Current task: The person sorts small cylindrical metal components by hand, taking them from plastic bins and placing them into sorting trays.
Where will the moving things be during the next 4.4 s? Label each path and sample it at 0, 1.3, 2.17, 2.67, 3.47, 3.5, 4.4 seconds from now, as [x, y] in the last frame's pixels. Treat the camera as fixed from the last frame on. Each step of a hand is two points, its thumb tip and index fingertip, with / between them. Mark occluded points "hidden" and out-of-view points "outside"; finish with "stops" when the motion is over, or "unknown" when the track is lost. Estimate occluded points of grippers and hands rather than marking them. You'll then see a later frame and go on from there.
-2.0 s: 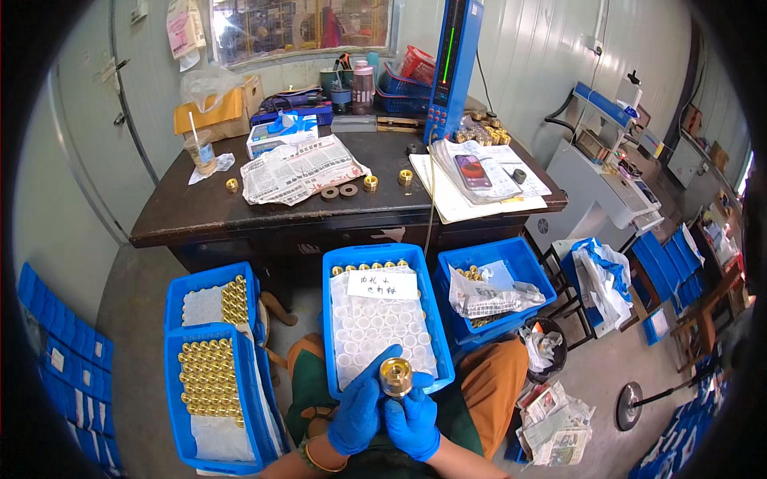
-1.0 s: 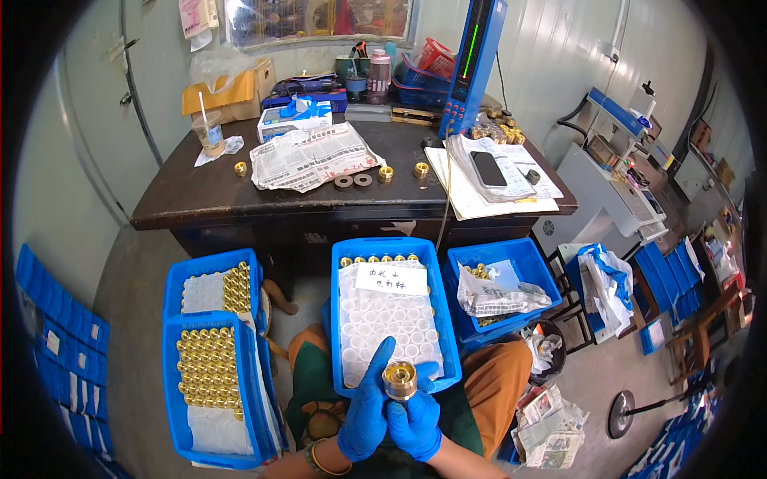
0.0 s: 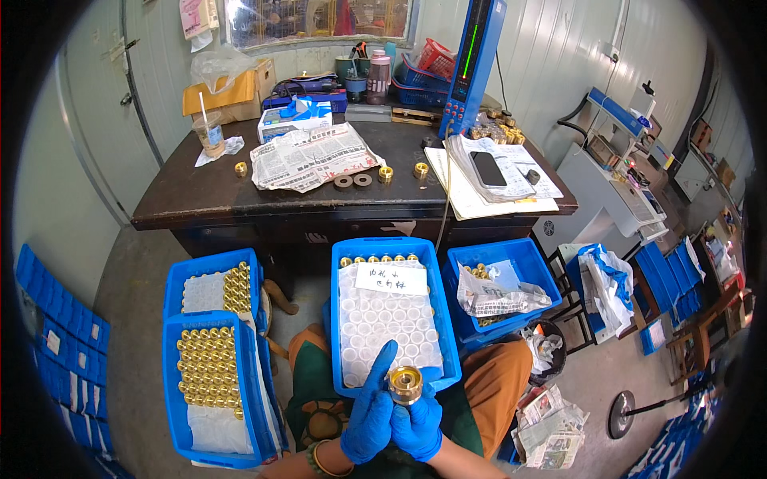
brass cylindrical fitting: [405, 384] [232, 415] stops
brass cylindrical fitting: hidden hidden [383, 377] [378, 341] [423, 345] [424, 344] [430, 362]
steel gauge probe with hose: hidden [385, 385] [366, 419] [386, 381] hidden hidden [421, 389]
left hand: [401, 388]/[379, 345] [238, 420]/[203, 389] [385, 385]/[381, 375] [377, 343]/[388, 329] [432, 369]/[422, 326] [434, 367]/[423, 324] [442, 391]/[426, 340]
right hand: [387, 406]/[390, 385] [384, 404]/[385, 409] [368, 435]/[376, 437] [390, 403]/[389, 405] [413, 377]/[411, 371] [413, 378]/[411, 372] [409, 390]/[407, 391]

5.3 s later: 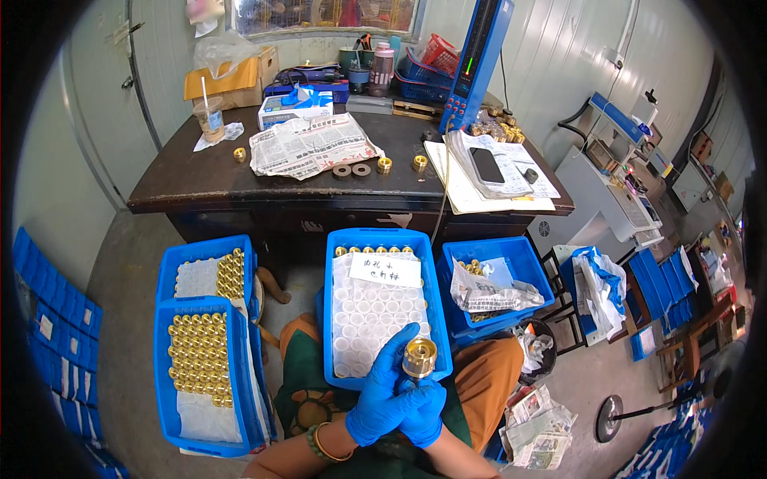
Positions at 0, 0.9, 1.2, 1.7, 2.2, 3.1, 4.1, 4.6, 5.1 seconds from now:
brass cylindrical fitting: [419, 357] [403, 274] [406, 269] [411, 275] [378, 185] [392, 149] [383, 165] [394, 164] [405, 164]
steel gauge probe with hose: [409, 383] [432, 327] [429, 329] [428, 328] [424, 333] [414, 343] stops
left hand: [430, 385]/[409, 328] [403, 293]/[390, 261] [398, 286]/[395, 260] [396, 292]/[406, 276] [374, 199]/[370, 175] [397, 141]/[388, 146] [392, 166]/[382, 159] [383, 161]/[378, 154] [406, 165]/[423, 159]
right hand: [393, 384]/[397, 370] [425, 340]/[419, 349] [423, 341]/[418, 351] [422, 341]/[419, 351] [416, 346]/[415, 356] [405, 356]/[410, 364] stops

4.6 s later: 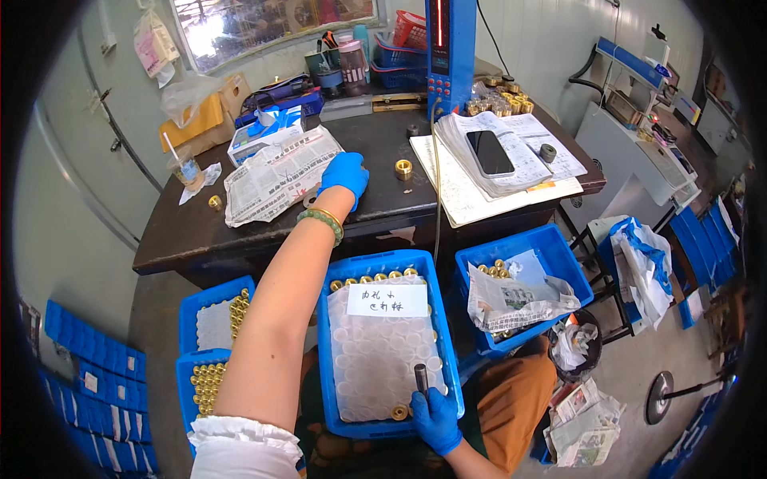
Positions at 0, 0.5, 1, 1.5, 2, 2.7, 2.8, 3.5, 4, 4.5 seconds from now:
brass cylindrical fitting: [377, 177] [390, 173] [403, 169] [402, 166] [361, 171] stops
brass cylindrical fitting: [399, 412] [399, 412] [399, 412] [399, 412] [399, 412] [399, 412] [415, 410] [368, 428] [388, 444] [420, 445]
steel gauge probe with hose: [422, 381] [421, 379] [420, 380] [418, 382] [421, 381] [450, 370] [448, 378] [400, 422] [406, 440] [412, 459]
left hand: [367, 173]/[361, 166] [394, 172]/[413, 160] [398, 179]/[398, 162] [402, 171]/[406, 158] [366, 188]/[366, 146] [403, 412]/[398, 405] [404, 409]/[397, 401] [387, 433]/[387, 400] [399, 455]/[413, 425] [428, 476]/[409, 417]
right hand: [412, 397]/[419, 405] [411, 396]/[417, 402] [410, 397]/[416, 402] [410, 398]/[416, 403] [412, 397]/[417, 404] [436, 389]/[433, 398] [436, 396]/[432, 405] [384, 437]/[392, 438] [381, 451]/[386, 442] [393, 456]/[394, 439]

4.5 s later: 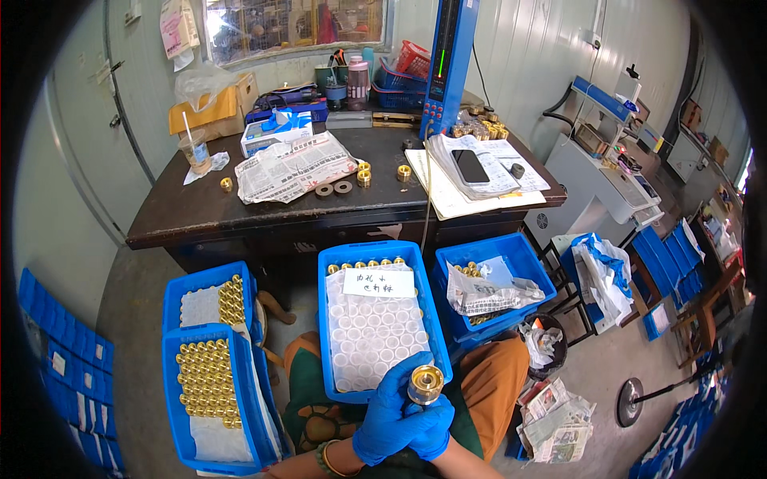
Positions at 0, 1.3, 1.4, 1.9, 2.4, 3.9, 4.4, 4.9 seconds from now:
brass cylindrical fitting: [425, 383] [216, 377] [196, 399] [215, 421] stops
brass cylindrical fitting: [410, 375] [410, 375] [410, 375] [410, 375] hidden [426, 351] [424, 360] [391, 375]
steel gauge probe with hose: [415, 407] [389, 372] [389, 371] [403, 373] [380, 406] hidden [417, 387] [389, 384]
left hand: [438, 407]/[416, 353] [229, 389]/[212, 370] [207, 405]/[194, 387] [223, 421]/[195, 393] [415, 374]/[412, 362] [418, 362]/[430, 331] [438, 390]/[419, 335] [394, 390]/[374, 340]
right hand: [397, 405]/[397, 390] [391, 392]/[389, 401] [392, 389]/[388, 398] [403, 392]/[400, 403] [383, 425]/[387, 427] [415, 384]/[407, 382] [406, 394]/[406, 397] [387, 401]/[381, 388]

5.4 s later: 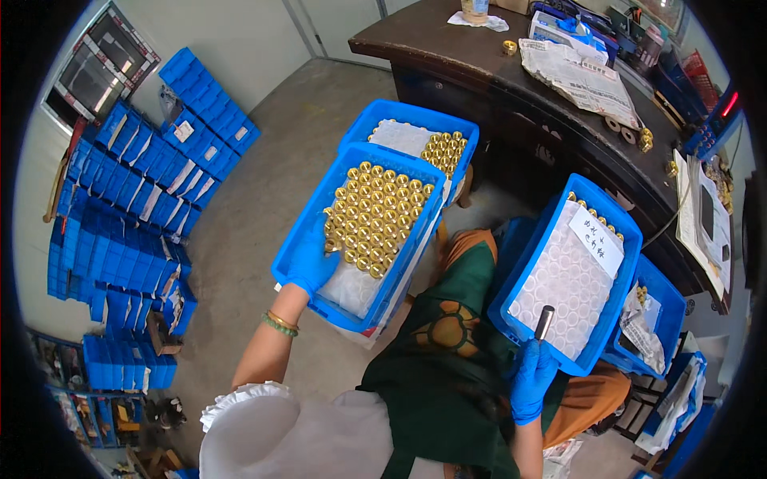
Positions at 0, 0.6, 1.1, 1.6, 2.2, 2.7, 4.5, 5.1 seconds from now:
brass cylindrical fitting: [332, 245] [349, 249] stops
steel gauge probe with hose: [543, 325] [482, 299] [478, 319] [491, 314] [501, 331] [490, 325] [549, 381] [566, 342]
white handwritten paper note: [596, 241] [596, 241] [588, 236] [700, 187] [693, 205] stops
thin white liner sheet: [566, 285] [566, 285] [566, 285] [566, 285] [568, 280] [620, 252] [644, 314] [644, 314]
left hand: [339, 252]/[332, 216] [475, 305]/[492, 292] [502, 315]/[512, 326] [510, 313]/[518, 321] [523, 330]/[528, 338] [512, 329]/[516, 344] [538, 282]/[544, 276] [596, 302]/[605, 284]
right hand: [530, 344]/[522, 354] [493, 336]/[495, 325] [599, 258]/[614, 236] [700, 215]/[708, 211] [610, 250]/[614, 231] [665, 283]/[671, 266] [529, 394]/[523, 391] [550, 374]/[541, 377]

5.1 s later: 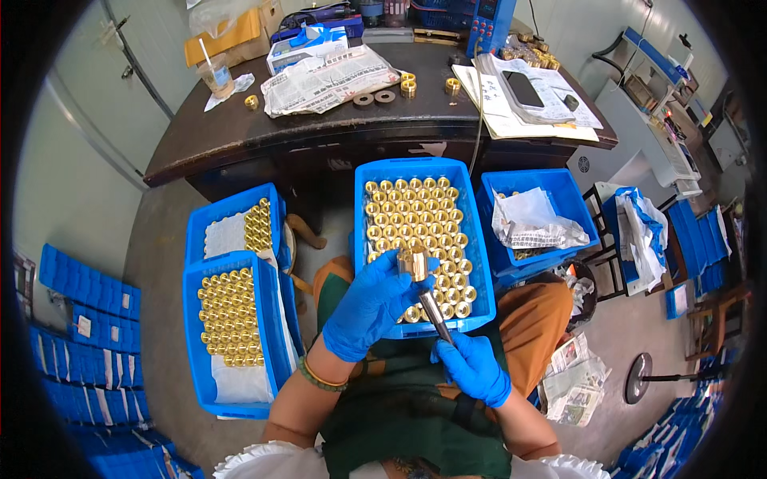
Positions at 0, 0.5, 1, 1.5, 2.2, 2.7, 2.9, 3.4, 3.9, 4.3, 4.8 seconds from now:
brass cylindrical fitting: [413, 263] [447, 267] [444, 272] [438, 286] [464, 319] [334, 309] [232, 350] hidden hidden hidden hidden
steel gauge probe with hose: [433, 314] [451, 310] [450, 309] [443, 319] [452, 348] [371, 344] [379, 330] [388, 338] [400, 351] [400, 335] [416, 303]
left hand: [409, 275]/[419, 248] [461, 294]/[456, 248] [436, 270]/[462, 246] [445, 307]/[441, 265] [485, 361]/[461, 283] [338, 335]/[320, 293] [244, 361]/[222, 332] [224, 346]/[207, 328] [379, 264]/[378, 264] [380, 269]/[380, 270] [415, 272]/[419, 237]
right hand: [438, 350]/[437, 355] [439, 325]/[437, 334] [441, 331]/[435, 346] [424, 334]/[431, 333] [423, 352]/[432, 325] [376, 370]/[385, 370] [382, 360]/[393, 367] [389, 367]/[400, 375] [401, 382]/[412, 384] [408, 365]/[405, 366] [425, 339]/[419, 341]

